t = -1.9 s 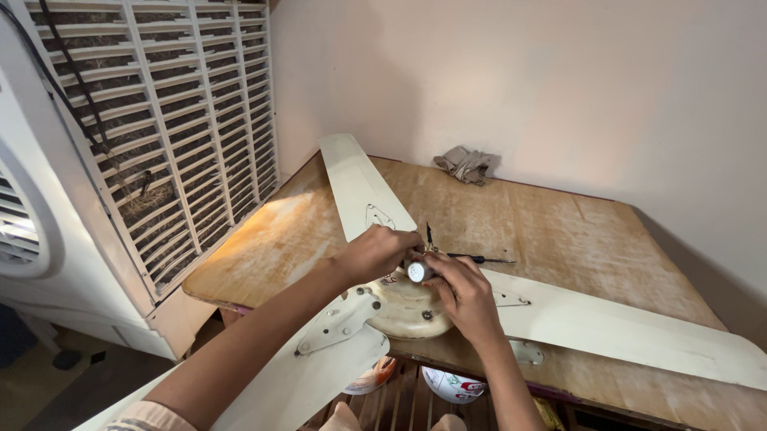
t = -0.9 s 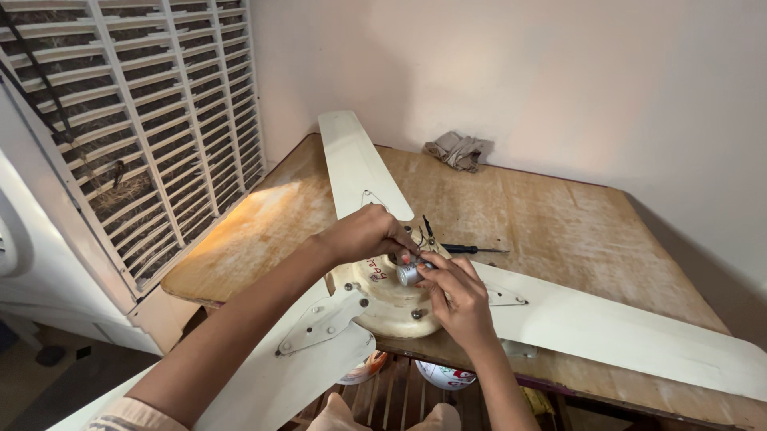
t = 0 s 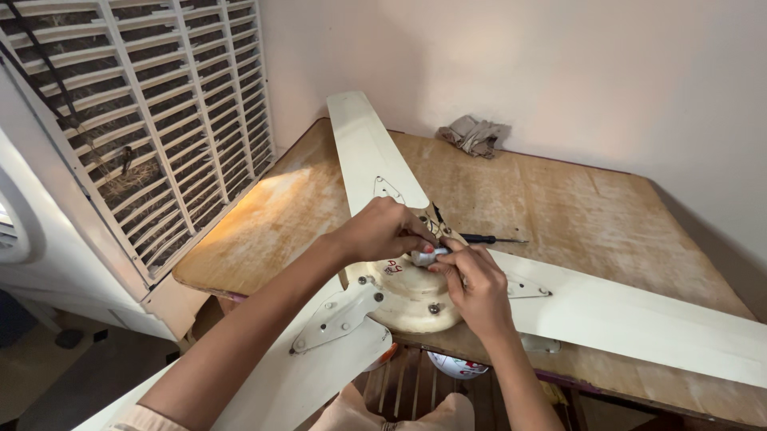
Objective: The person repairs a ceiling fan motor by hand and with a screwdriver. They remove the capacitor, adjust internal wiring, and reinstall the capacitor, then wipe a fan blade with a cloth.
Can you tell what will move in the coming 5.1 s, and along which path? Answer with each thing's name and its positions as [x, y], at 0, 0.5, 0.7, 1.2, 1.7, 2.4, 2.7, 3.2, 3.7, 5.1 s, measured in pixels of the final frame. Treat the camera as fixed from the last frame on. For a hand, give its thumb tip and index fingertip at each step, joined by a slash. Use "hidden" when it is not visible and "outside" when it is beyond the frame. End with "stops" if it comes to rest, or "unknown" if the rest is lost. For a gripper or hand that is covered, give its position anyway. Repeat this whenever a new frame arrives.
cream three-blade ceiling fan: [410, 285] [410, 285] [410, 285] [410, 285] [407, 270] stops
left hand: [420, 250]/[434, 242] [418, 262]/[434, 244] [419, 265]/[435, 246] [411, 252]/[423, 242] [413, 265]/[410, 227] [402, 258]/[411, 229] [401, 259]/[412, 232] [396, 262]/[409, 227] [397, 259]/[410, 228] [403, 267]/[410, 232]
right hand: [438, 263]/[444, 257] [439, 263]/[447, 245] [438, 266]/[449, 243] [434, 273]/[440, 245] [436, 270]/[439, 241] [446, 266]/[438, 237] [438, 261]/[430, 231] [434, 258]/[441, 239] [436, 263]/[437, 244] [434, 263]/[429, 232]

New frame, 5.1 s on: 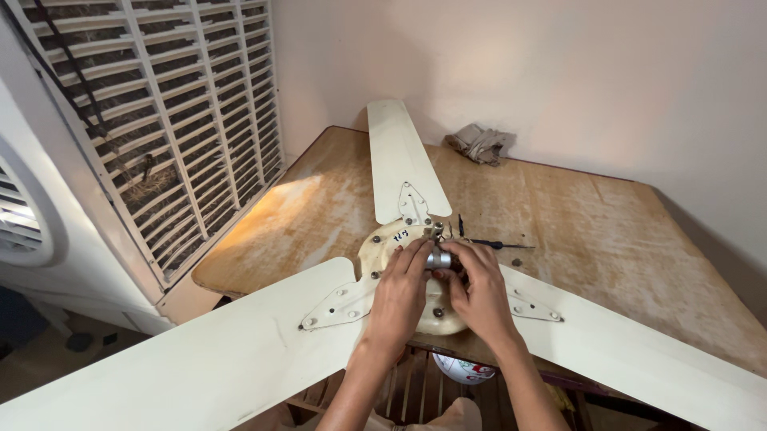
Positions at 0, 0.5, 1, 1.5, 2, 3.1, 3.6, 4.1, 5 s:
black-handled screwdriver: [499, 244] [499, 244] [499, 244] [499, 244] [499, 244] [502, 240] [495, 238] [511, 201] [471, 189]
left hand: [420, 277]/[427, 243] [413, 272]/[419, 240] [424, 266]/[417, 248] [416, 265]/[411, 237] [420, 266]/[413, 235] [434, 273]/[426, 238] [434, 274]/[425, 240] [428, 272]/[422, 241] [424, 265]/[410, 239]
right hand: [451, 273]/[446, 243] [450, 271]/[447, 244] [452, 270]/[444, 241] [446, 274]/[444, 248] [441, 274]/[444, 245] [497, 247]/[483, 228] [501, 246]/[498, 238] [505, 202]/[522, 199] [469, 186]/[487, 165]

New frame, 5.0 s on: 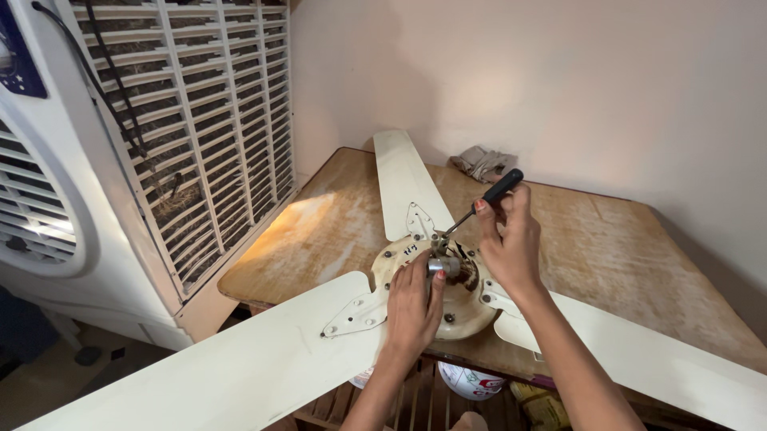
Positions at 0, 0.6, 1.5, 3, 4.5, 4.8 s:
silver cylindrical capacitor: [442, 266] [444, 266] [460, 258] [468, 252] stops
black-handled screwdriver: [483, 204] [493, 226] [518, 231] [493, 295] [479, 298] [496, 291]
left hand: [440, 274]/[426, 250] [442, 284]/[423, 251] [455, 290]/[449, 264] [439, 264]/[434, 246] stops
right hand: [481, 201]/[498, 183] [492, 220]/[498, 216] [518, 223]/[533, 220] [494, 303]/[505, 302] [481, 312]/[492, 301] [501, 296]/[505, 297]

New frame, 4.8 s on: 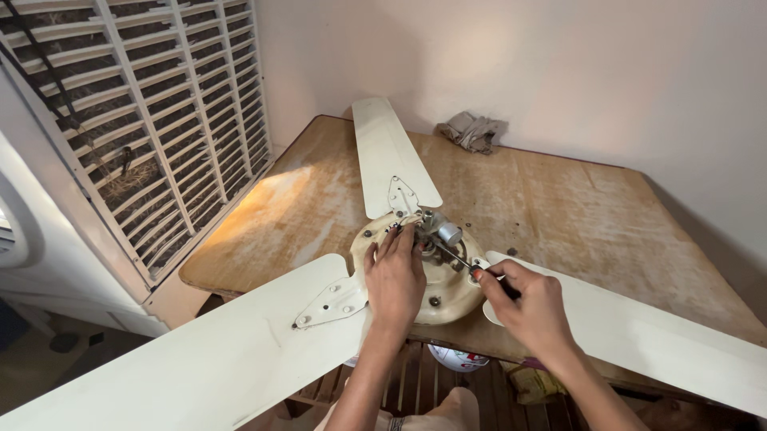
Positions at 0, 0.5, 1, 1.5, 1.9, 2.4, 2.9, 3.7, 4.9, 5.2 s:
black-handled screwdriver: [477, 272] [472, 278] [468, 281] [465, 281] [465, 281] [464, 281] [464, 279] [471, 268] stops
right hand: [482, 279]/[486, 279] [476, 290]/[484, 274] [469, 293]/[479, 280] [463, 292]/[473, 274] [458, 290]/[470, 273] [464, 295]/[474, 278] [476, 292]/[474, 278] [471, 278]/[483, 270] [464, 279]/[481, 285] [480, 276]/[488, 288]

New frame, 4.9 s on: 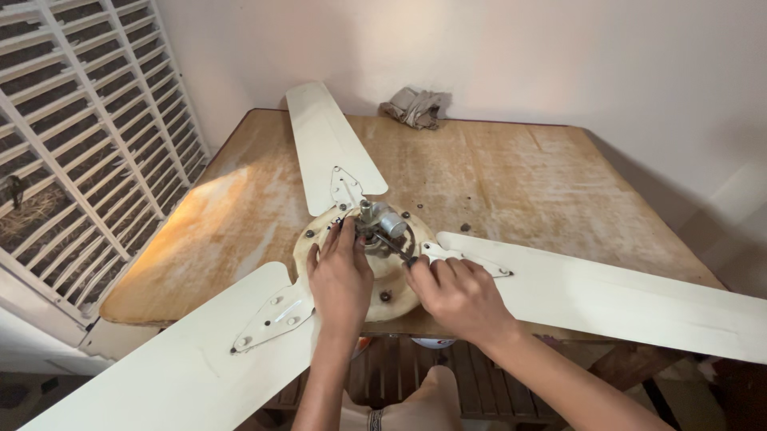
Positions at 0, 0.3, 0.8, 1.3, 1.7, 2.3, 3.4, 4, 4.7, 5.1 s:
right hand: [411, 269]/[429, 273] [427, 264]/[436, 275] [418, 262]/[436, 262] [415, 269]/[430, 263] [407, 270]/[424, 268] [419, 272]/[421, 273] [400, 274]/[416, 272] [416, 259]/[429, 261] [435, 292]/[420, 269] [433, 286]/[417, 267]

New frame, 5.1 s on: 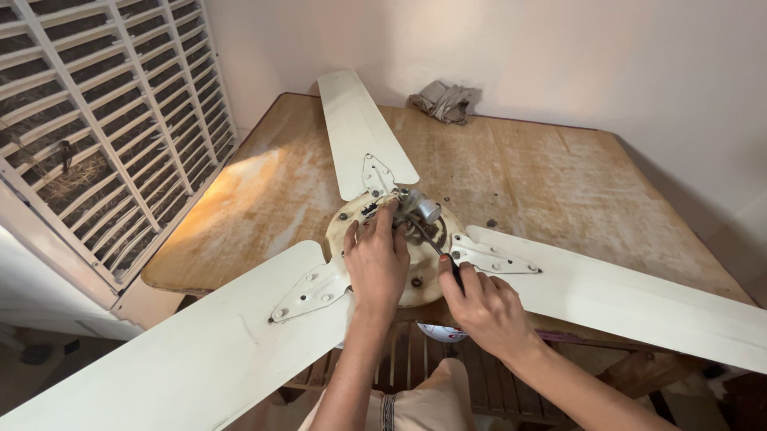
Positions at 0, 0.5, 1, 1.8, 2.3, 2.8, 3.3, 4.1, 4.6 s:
black-handled screwdriver: [447, 260] [443, 261] [446, 260] [447, 259] [454, 248] [450, 249] [458, 243] [455, 251] [458, 244]
right hand: [466, 279]/[452, 259] [465, 286]/[450, 261] [465, 282]/[450, 261] [466, 277]/[458, 270] [456, 258]/[465, 252] [457, 256]/[461, 257] [458, 250]/[464, 244] [448, 258]/[471, 245] [455, 252]/[467, 237]

